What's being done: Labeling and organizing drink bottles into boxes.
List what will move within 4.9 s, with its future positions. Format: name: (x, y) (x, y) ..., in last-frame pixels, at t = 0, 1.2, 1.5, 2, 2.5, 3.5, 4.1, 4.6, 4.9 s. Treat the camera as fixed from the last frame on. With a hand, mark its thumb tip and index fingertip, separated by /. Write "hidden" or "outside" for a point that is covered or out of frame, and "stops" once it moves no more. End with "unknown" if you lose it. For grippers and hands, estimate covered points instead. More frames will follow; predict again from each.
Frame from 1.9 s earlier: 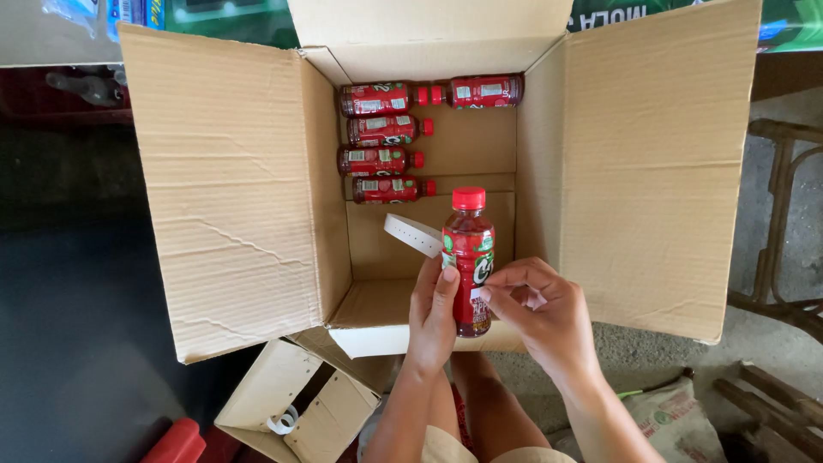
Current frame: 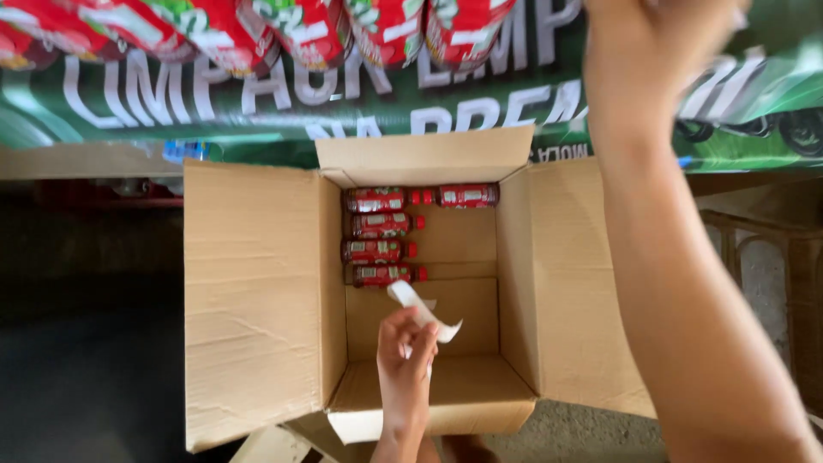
red C2 drink bottle: (386, 274) (386, 274) (386, 274) (386, 274) (386, 274) (436, 329) (424, 358) stops
white strip of price labels: (419, 310) (415, 317) (400, 319) (380, 315) (355, 324) (379, 314) (427, 320) (393, 301) (393, 301)
left hand: (431, 330)/(421, 316) (439, 343)/(437, 336) (418, 339)/(417, 333) (406, 340)/(405, 335) (367, 349)/(372, 343) (446, 362)/(407, 314) (406, 361)/(433, 346) stops

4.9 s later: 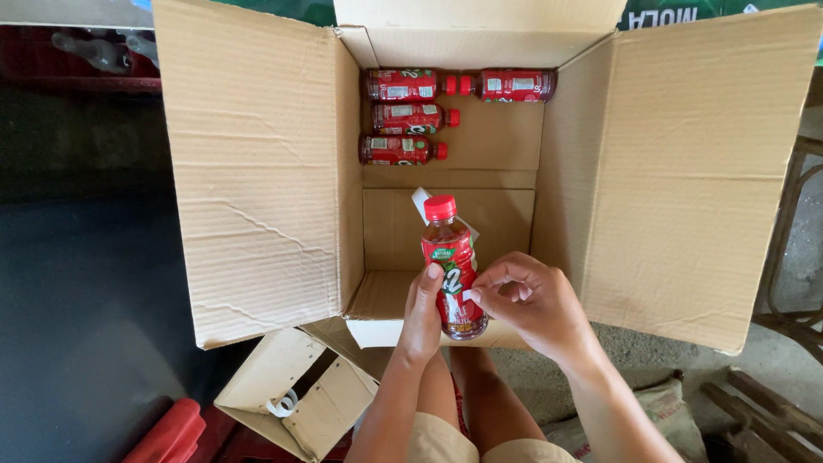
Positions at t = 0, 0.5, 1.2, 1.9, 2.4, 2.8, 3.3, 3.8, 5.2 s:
red C2 drink bottle: (453, 270) (453, 270) (486, 259) hidden hidden hidden hidden hidden hidden
red C2 drink bottle: (400, 150) (400, 150) (400, 150) (400, 150) (400, 150) (400, 150) (400, 150) (400, 150) (475, 239)
white strip of price labels: (422, 201) (419, 203) (440, 215) (431, 241) (436, 230) (458, 221) (449, 218) (418, 225) (407, 212)
left hand: (429, 265)/(465, 257) (433, 269)/(462, 255) (459, 270)/(479, 246) (442, 261)/(438, 246) (440, 247)/(423, 245) (457, 231)/(437, 233) (480, 250)/(469, 239) (441, 243)/(439, 239) (488, 277)/(445, 216)
right hand: (478, 292)/(476, 289) (474, 292)/(478, 286) (493, 322)/(497, 248) unknown

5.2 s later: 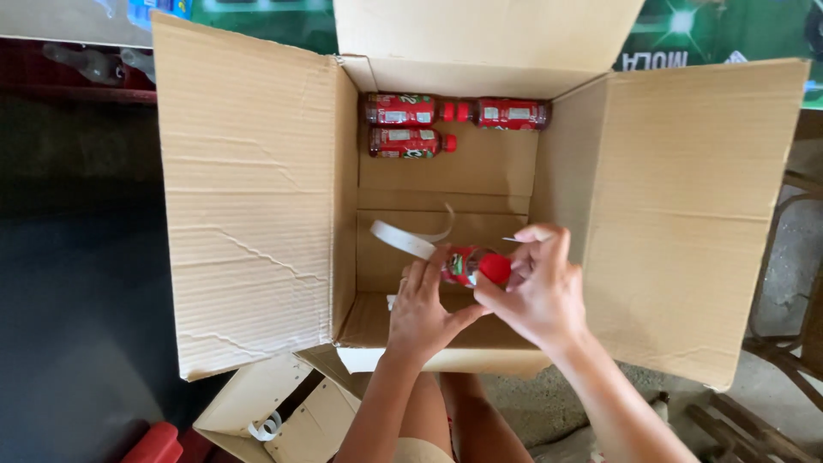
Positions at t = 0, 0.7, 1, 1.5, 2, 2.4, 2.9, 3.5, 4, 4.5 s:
red C2 drink bottle: (471, 268) (450, 310) (445, 307) (450, 306) (450, 304) (475, 305) outside outside hidden hidden
white strip of price labels: (404, 239) (472, 254) (458, 250) (452, 236) (451, 236) (440, 248) (430, 256) (425, 255) (439, 238) (433, 239)
left hand: (483, 308)/(442, 245) (431, 326)/(462, 292) (437, 324)/(463, 299) (445, 322)/(461, 296) (446, 318)/(460, 296) (487, 338)/(474, 273) (456, 296)/(460, 273) (443, 279)/(451, 264) (459, 267)/(455, 255) (461, 274)/(463, 263)
right hand: (479, 276)/(524, 237) (498, 331)/(493, 324) (485, 339)/(479, 333) (476, 334)/(475, 329) (473, 330)/(481, 314) (474, 353)/(485, 282) outside outside (490, 278)/(487, 245) (482, 286)/(481, 269)

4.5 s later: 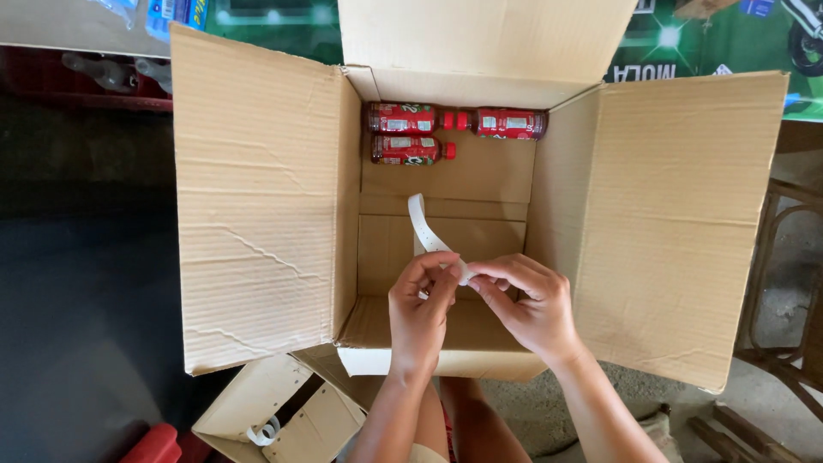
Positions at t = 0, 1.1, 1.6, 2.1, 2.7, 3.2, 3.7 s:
red C2 drink bottle: (410, 150) (410, 150) (410, 150) (447, 194) (557, 254) (594, 272) (562, 250)
white strip of price labels: (428, 237) (374, 202) (363, 213) (361, 209) (494, 203) (533, 236) (510, 213)
left hand: (455, 270)/(458, 259) (398, 234)/(398, 227) (385, 250)/(393, 241) (413, 248)/(393, 222) (575, 289)/(539, 248) (563, 265)/(585, 256) (535, 251)/(549, 235)
right hand: (476, 282)/(474, 265) (417, 237)/(411, 227) (438, 167)/(428, 117) (452, 197)/(470, 155) (574, 207)/(575, 173) (597, 220)/(608, 153) (596, 281)/(591, 275)

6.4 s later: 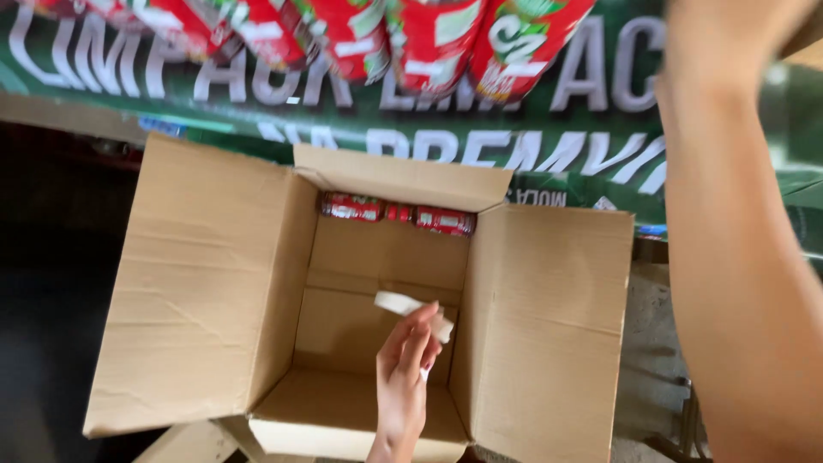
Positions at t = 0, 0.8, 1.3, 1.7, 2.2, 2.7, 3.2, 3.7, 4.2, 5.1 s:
red C2 drink bottle: (355, 207) (355, 207) (355, 207) (355, 207) (355, 207) (353, 236) (400, 303) (318, 431) outside outside
red C2 drink bottle: (441, 221) (441, 221) (441, 221) (441, 221) (460, 245) (423, 305) (466, 343) (413, 454) outside outside
white strip of price labels: (408, 307) (400, 315) (378, 341) (342, 330) (333, 381) (331, 402) outside outside outside outside
left hand: (424, 330)/(435, 311) (390, 351)/(409, 334) (404, 394)/(414, 376) (352, 402)/(360, 396) (299, 457)/(309, 451) outside outside outside unknown
right hand: (693, 1)/(699, 26) (446, 407)/(446, 383) (439, 401)/(428, 393) (401, 261)/(404, 247) (403, 240)/(402, 206) (371, 262)/(386, 248) (412, 315)/(435, 307) outside/(339, 447) outside unknown

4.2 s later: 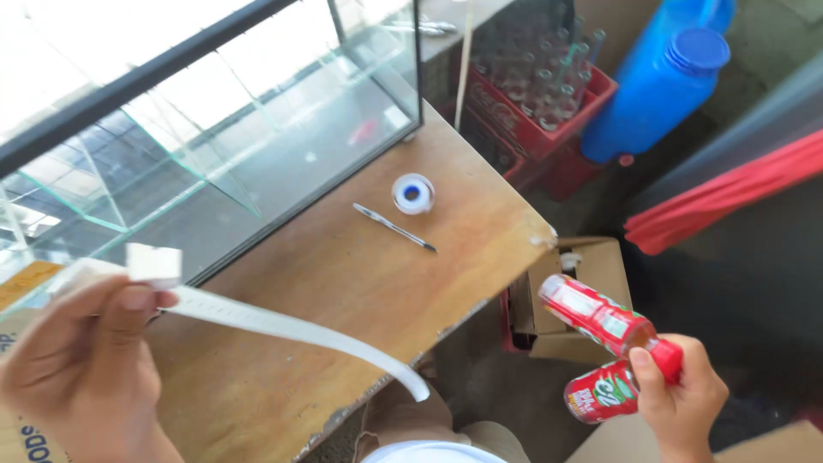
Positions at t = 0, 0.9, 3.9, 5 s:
red C2 drink bottle: (604, 323) (380, 258) stops
red C2 drink bottle: (607, 390) (426, 284) (452, 213) (452, 213)
white strip of price labels: (264, 322) (286, 312) (332, 261) (332, 261)
left hand: (145, 291)/(141, 284) (289, 251)/(297, 252) (412, 415)/(403, 408) (340, 298)/(310, 278)
right hand: (635, 345)/(655, 346) (380, 270)/(396, 246) (556, 329)/(552, 332) (420, 263)/(413, 248)

